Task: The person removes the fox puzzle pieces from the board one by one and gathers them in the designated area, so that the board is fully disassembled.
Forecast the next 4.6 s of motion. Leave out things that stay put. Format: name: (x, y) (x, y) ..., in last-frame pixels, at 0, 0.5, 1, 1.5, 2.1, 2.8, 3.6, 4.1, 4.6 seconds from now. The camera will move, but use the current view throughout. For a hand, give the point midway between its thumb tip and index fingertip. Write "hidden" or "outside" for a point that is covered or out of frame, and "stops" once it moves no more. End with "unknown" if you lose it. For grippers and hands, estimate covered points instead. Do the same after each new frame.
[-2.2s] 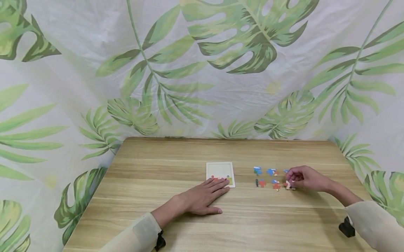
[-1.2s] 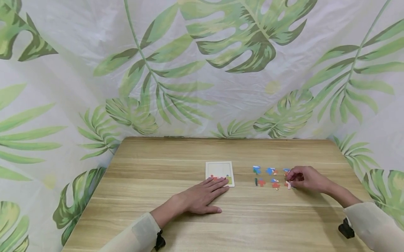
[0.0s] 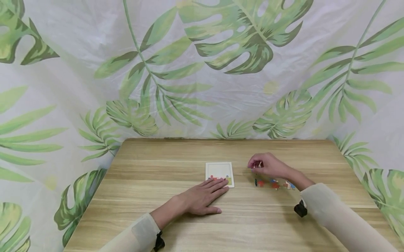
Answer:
green puzzle corner piece with orange top: (211, 178) (211, 178) (211, 178) (211, 178) (212, 180) (212, 179) (212, 178) (214, 175) (221, 173)
right hand: (242, 168) (226, 168) (213, 170) (207, 174) (206, 175) (207, 175) (206, 174) (207, 171) (214, 167)

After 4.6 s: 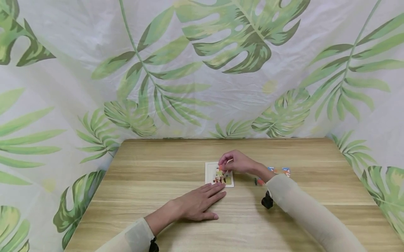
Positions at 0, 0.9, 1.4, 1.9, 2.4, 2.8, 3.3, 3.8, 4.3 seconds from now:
green puzzle corner piece with orange top: (220, 172) (241, 178) (252, 183) (259, 189) (260, 192) stops
right hand: (213, 167) (233, 172) (244, 178) (251, 184) (253, 187) (252, 187) (251, 188) (251, 186) (242, 180)

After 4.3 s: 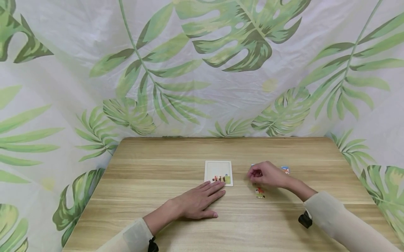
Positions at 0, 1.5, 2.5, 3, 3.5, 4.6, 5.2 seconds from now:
puzzle piece with fox legs: (219, 178) (219, 178) (219, 179) (219, 179) (219, 177) (235, 176) (253, 182)
right hand: (242, 179) (212, 173) (210, 176) (210, 176) (210, 173) (226, 171) (243, 178)

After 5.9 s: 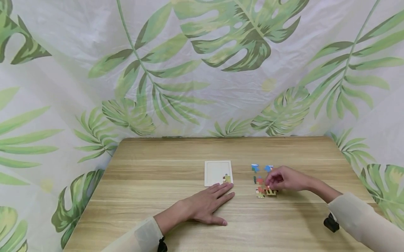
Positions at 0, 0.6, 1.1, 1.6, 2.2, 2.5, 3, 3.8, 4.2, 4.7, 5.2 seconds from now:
right hand: (260, 186) (266, 190) (267, 191) (266, 191) (261, 187) (251, 182) (236, 173) (222, 174) (220, 176) stops

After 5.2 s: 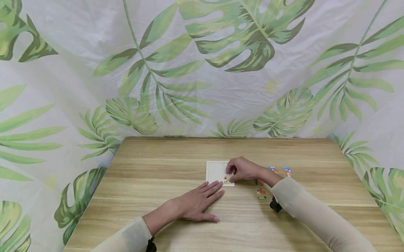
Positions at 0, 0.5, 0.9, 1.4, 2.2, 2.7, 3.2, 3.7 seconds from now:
yellow-green puzzle corner piece: (229, 179) (228, 179) (229, 179) (235, 179) (255, 183) (271, 187) (287, 192) (294, 196)
right hand: (221, 177) (221, 176) (222, 175) (228, 174) (247, 178) (263, 182) (278, 186) (284, 190)

